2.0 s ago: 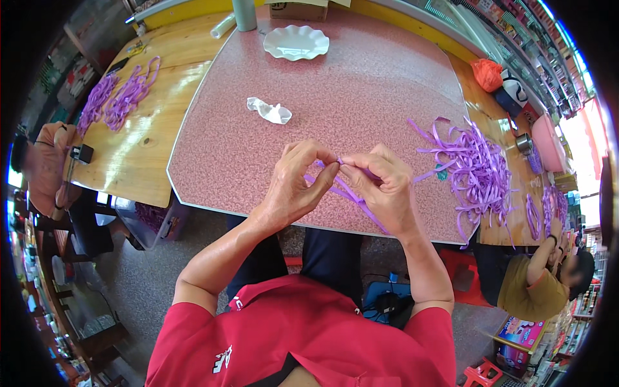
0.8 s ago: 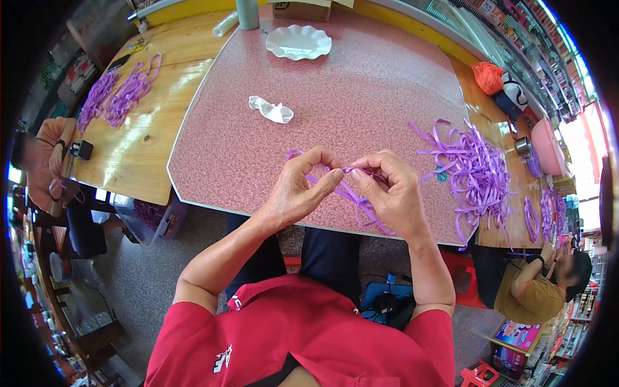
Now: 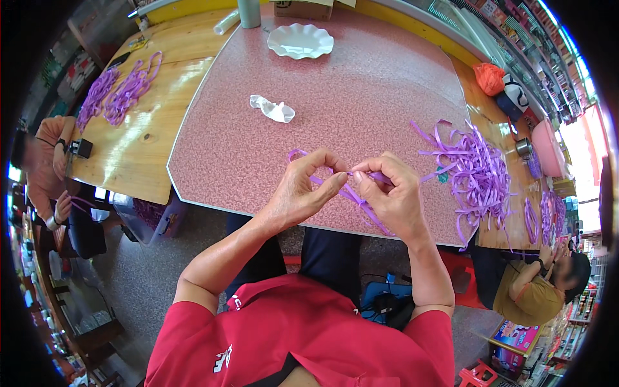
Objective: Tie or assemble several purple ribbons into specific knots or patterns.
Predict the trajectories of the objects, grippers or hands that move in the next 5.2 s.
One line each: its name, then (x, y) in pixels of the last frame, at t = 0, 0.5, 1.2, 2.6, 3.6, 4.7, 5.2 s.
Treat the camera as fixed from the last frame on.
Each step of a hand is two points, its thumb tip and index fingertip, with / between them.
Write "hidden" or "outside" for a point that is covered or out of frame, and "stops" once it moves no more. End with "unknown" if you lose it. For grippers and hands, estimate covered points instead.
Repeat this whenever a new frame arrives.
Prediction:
purple ribbon: (377, 177) (371, 175) (347, 175) (345, 173) (401, 189) (345, 207) (327, 171)
left hand: (346, 178)/(341, 174) (345, 180)/(338, 171) (335, 176)/(334, 170) (333, 177)/(333, 167) (301, 207)/(302, 196) (267, 173)/(261, 183) (274, 158)/(271, 153)
right hand: (359, 177)/(358, 171) (355, 173)/(355, 170) (351, 176)/(349, 176) (351, 177)/(351, 170) (307, 199)/(317, 199) (373, 200)/(373, 191) (336, 174)/(332, 168)

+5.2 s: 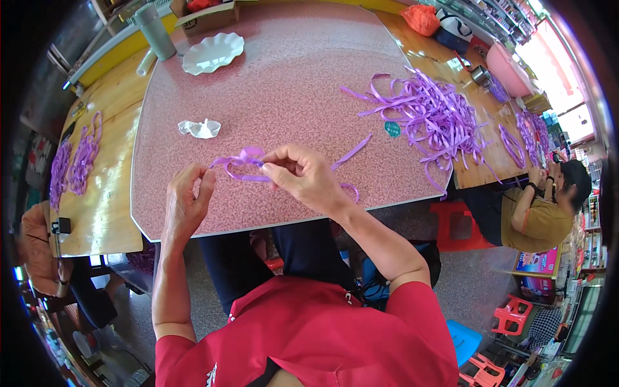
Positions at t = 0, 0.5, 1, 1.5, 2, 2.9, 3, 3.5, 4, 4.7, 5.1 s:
purple ribbon: (261, 169) (265, 176) (266, 157) (244, 151) (259, 149) (261, 136) (267, 136) (305, 172) (271, 164) (280, 175) (280, 168)
left hand: (209, 175)/(206, 172) (258, 185)/(259, 170) (191, 174)/(190, 170) (134, 175)/(137, 179) (150, 163)/(141, 155) (191, 141)/(209, 127) (173, 144)/(187, 129) (210, 145)/(229, 134) (269, 170)/(272, 161) (264, 165)/(268, 163) (270, 169)/(272, 166)
right hand: (267, 169)/(264, 165) (269, 182)/(267, 172) (319, 153)/(316, 147) (371, 139)/(372, 137) (383, 133)/(381, 126) (413, 136)/(407, 124) (428, 136)/(421, 125) (410, 121)/(411, 110) (267, 167)/(262, 156) (291, 161)/(275, 146) (293, 158)/(285, 153)

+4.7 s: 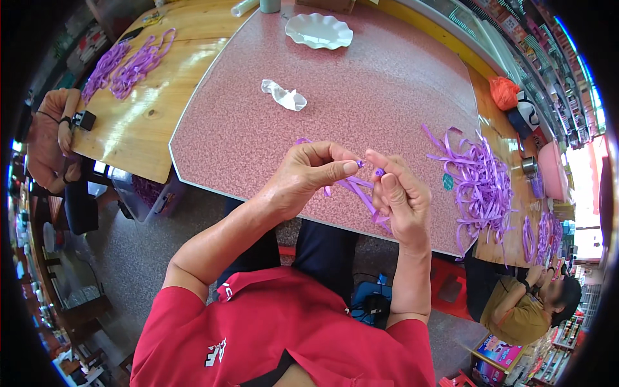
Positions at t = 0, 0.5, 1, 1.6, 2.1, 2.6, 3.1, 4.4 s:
purple ribbon: (363, 182) (366, 176) (366, 173) (364, 175) (359, 180) (361, 178) (355, 168) (356, 174)
left hand: (352, 166)/(353, 164) (358, 173)/(357, 170) (358, 174)/(360, 171) (360, 175)/(359, 171) (356, 185)/(352, 182) (354, 180)/(352, 177) (349, 174)/(347, 173) (349, 161)/(348, 183)
right hand: (383, 177)/(371, 154) (383, 174)/(375, 165) (372, 177)/(375, 166) (370, 182)/(373, 174) (365, 184)/(363, 177) (364, 184)/(367, 174) (359, 174)/(363, 166) (352, 184)/(359, 169)

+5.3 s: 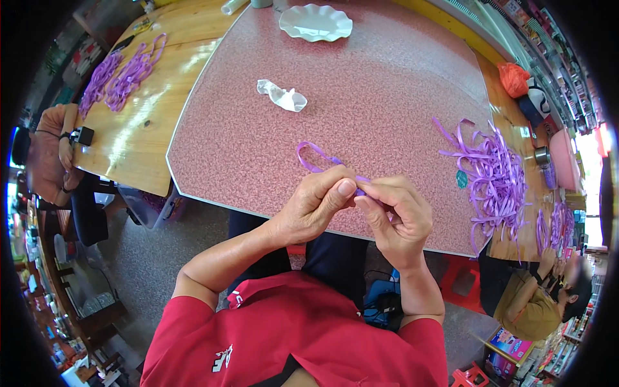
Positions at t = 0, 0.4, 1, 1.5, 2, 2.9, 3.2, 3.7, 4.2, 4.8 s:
purple ribbon: (359, 193) (350, 199) (342, 212) (349, 213) (347, 205) (383, 130) (381, 139) stops
left hand: (347, 183)/(363, 191) (343, 198)/(349, 192) (337, 216)/(339, 209) (342, 217)/(341, 211) (337, 207)/(348, 210) (375, 126)/(381, 132) (374, 133)/(379, 136) (376, 141)/(377, 137) stops
right hand: (358, 199)/(363, 187) (348, 206)/(355, 195) (342, 218)/(346, 209) (348, 223)/(353, 210) (347, 216)/(349, 205) (382, 130)/(382, 120) (382, 136)/(384, 127) (383, 137)/(385, 128) (378, 143)/(385, 134) (377, 143)/(384, 132)

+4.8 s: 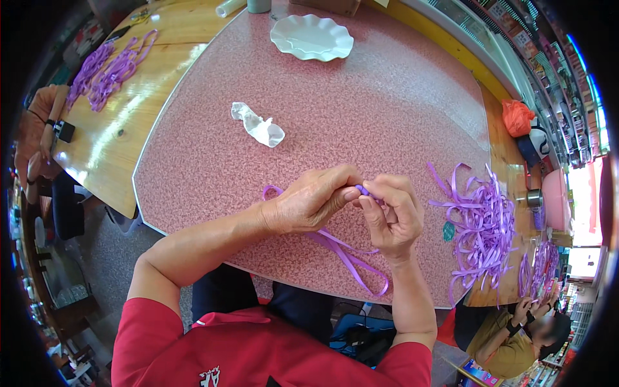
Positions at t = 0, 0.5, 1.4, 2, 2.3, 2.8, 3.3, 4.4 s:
purple ribbon: (363, 191) (362, 190) (368, 211) (365, 187) (365, 186) (373, 205) stops
purple ribbon: hidden hidden hidden hidden hidden hidden (446, 195) (428, 214)
left hand: (359, 199)/(359, 185) (357, 198)/(358, 190) (358, 203)/(360, 196) (360, 186)/(362, 196) (357, 187)/(360, 187) (354, 180)/(337, 184) (355, 187)/(344, 181) (347, 162)/(348, 155)
right hand: (358, 197)/(368, 188) (360, 195)/(368, 186) (371, 199)/(370, 190) (368, 190)/(369, 181) (367, 192)/(372, 182) (434, 166)/(432, 158) (438, 204)/(441, 197) (362, 179)/(363, 173)

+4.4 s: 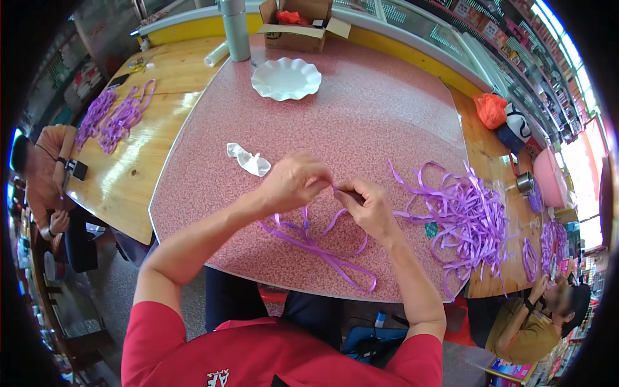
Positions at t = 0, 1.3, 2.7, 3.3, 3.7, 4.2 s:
purple ribbon: (402, 214) (406, 221) (414, 220) (411, 221) stops
left hand: (323, 181)/(324, 175) (342, 177)/(336, 182) (344, 179)/(340, 177) (349, 182)/(346, 181) (346, 177)/(346, 175) (347, 184)/(345, 180)
right hand: (338, 194)/(339, 189) (345, 185)/(348, 180) (357, 178)/(354, 185) (360, 178)/(354, 178) (357, 184)/(359, 179) (356, 183)/(359, 181)

